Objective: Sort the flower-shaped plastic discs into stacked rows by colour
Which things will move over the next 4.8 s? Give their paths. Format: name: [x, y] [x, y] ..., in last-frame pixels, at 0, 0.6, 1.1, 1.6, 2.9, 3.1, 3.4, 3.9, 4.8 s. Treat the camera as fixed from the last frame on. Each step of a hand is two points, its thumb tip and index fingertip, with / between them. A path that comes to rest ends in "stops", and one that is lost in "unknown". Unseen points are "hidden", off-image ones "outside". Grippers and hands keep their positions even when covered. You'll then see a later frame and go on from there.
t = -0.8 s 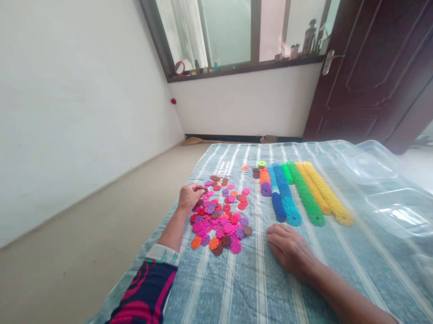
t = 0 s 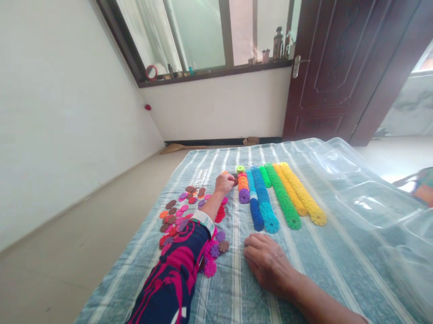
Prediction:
brown flower-shaped disc: [170, 204] [170, 204] [170, 204] [170, 204] [162, 209] [162, 209] [190, 194] [232, 183] [235, 181]
left hand: [232, 183]/[235, 180] [234, 184]/[234, 183] [234, 184]/[234, 182] [209, 188]/[211, 190] [167, 211]/[165, 212] [167, 208]/[165, 209] [192, 194]/[192, 194] [231, 183]/[233, 182] [235, 185]/[234, 183]

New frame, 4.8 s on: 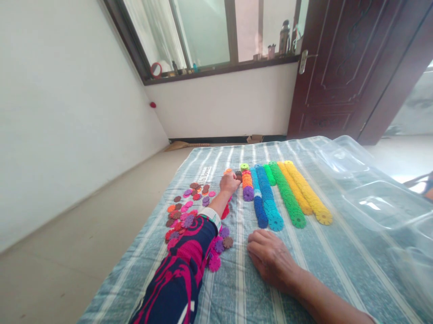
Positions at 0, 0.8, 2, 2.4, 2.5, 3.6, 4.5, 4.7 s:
brown flower-shaped disc: hidden [192, 195] [211, 187] [237, 182] stops
left hand: [238, 182]/[237, 180] [191, 195]/[192, 197] [209, 187]/[211, 186] [234, 183]/[237, 182] [234, 182]/[237, 181] [206, 192]/[207, 194] [179, 208]/[179, 212] [180, 210]/[181, 210]

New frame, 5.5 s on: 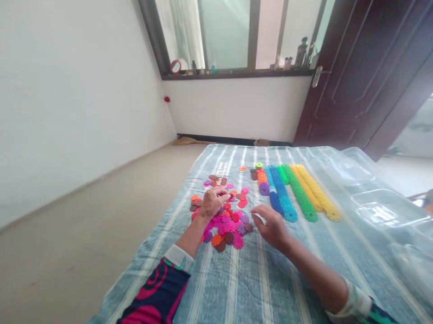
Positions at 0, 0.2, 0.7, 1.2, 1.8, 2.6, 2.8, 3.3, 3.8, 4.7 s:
brown flower-shaped disc: [228, 196] [240, 198] [243, 193] [249, 184] [253, 176] stops
left hand: [229, 195]/[229, 198] [239, 199]/[238, 202] [226, 192]/[227, 196] [200, 191]/[201, 193] [200, 192]/[202, 194] [200, 192]/[202, 194] [200, 192]/[202, 194] [200, 192]/[203, 194] [201, 192]/[204, 194] [211, 190]/[211, 192]
right hand: [254, 215]/[249, 215] [244, 205]/[239, 200] [247, 192]/[242, 194] unknown

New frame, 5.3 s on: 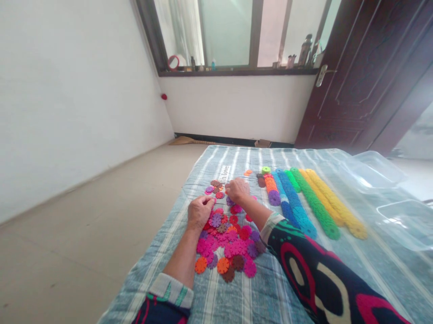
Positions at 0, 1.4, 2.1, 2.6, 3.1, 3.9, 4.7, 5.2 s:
brown flower-shaped disc: [227, 187] [261, 180] [261, 182] [261, 182] [261, 182] [262, 183] hidden hidden
brown flower-shaped disc: [247, 206] [247, 206] [247, 206] [247, 206] [247, 206] [245, 206] [253, 188] [261, 183]
right hand: [228, 187]/[230, 187] [265, 183]/[262, 184] [265, 183]/[262, 182] [264, 185]/[263, 182] [263, 183]/[262, 181] [244, 207]/[246, 203] [254, 187]/[252, 188] [264, 182]/[262, 185]

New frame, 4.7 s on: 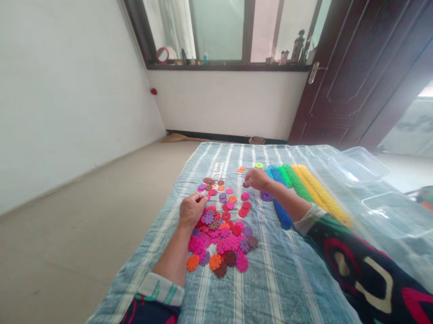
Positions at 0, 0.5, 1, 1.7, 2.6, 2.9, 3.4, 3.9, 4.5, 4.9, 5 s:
brown flower-shaped disc: [246, 185] [254, 180] stops
left hand: [207, 197]/[207, 200] [207, 197]/[207, 200] [207, 197]/[207, 200] [232, 201]/[233, 205] [241, 214]/[241, 211] stops
right hand: [247, 184]/[245, 185] [257, 179]/[255, 181] [257, 178]/[255, 180] [243, 219]/[233, 212] [245, 227]/[235, 213] [245, 226]/[235, 213] stops

